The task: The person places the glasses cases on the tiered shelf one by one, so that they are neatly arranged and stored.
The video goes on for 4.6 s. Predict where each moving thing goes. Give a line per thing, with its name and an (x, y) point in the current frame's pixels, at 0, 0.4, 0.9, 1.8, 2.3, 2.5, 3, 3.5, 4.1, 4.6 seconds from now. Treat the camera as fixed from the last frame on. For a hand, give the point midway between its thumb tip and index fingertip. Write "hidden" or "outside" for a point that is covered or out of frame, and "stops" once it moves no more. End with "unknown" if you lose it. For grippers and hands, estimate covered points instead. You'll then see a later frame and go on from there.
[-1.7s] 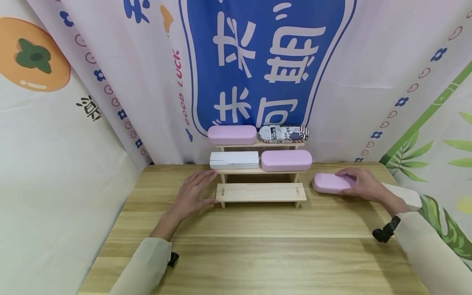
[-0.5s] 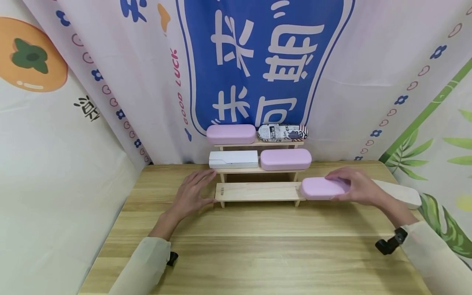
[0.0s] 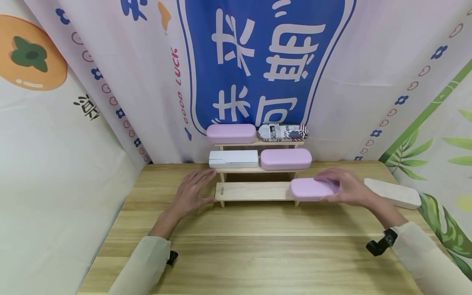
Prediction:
pink glasses case: (314, 189) (304, 187) (292, 189) (267, 190) (258, 190) (253, 189) (246, 188) (240, 189) (236, 189) (235, 188)
right hand: (311, 190) (301, 188) (289, 189) (264, 191) (254, 191) (250, 190) (242, 190) (235, 190) (231, 189) unknown

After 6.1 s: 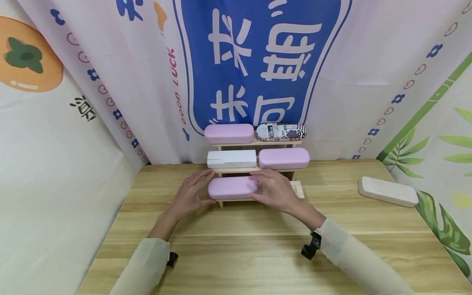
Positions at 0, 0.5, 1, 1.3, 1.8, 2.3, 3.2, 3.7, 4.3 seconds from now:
right hand: (243, 187) (254, 186) (269, 188) (279, 190) (293, 188) (309, 185) (335, 184) (347, 183) (359, 185)

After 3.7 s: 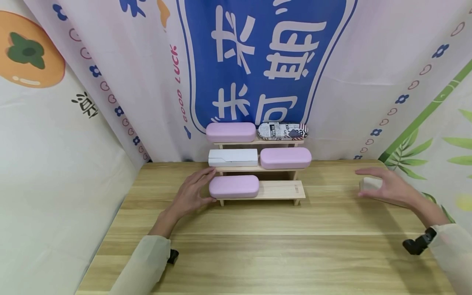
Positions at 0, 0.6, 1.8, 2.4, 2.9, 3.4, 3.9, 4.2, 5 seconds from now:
off-white rounded glasses case: (389, 192) (389, 192) (389, 192) (389, 194) (389, 195) (388, 198) (383, 198) (378, 196) (362, 192)
right hand: (349, 183) (361, 186) (373, 189) (372, 192) (374, 193) (373, 197) (368, 196) (362, 194) (347, 190)

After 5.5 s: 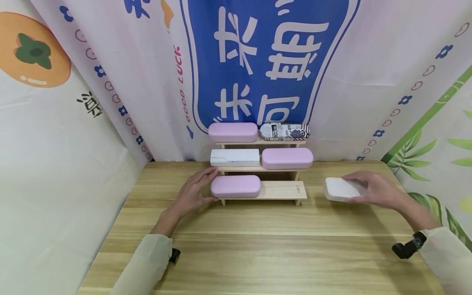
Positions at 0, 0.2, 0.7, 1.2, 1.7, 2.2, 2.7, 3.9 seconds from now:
off-white rounded glasses case: (351, 190) (346, 190) (334, 190) (323, 189) (313, 189) (305, 188) (298, 187) (290, 186)
right hand: (337, 190) (333, 190) (322, 190) (311, 189) (302, 189) (294, 188) (287, 187) (278, 189)

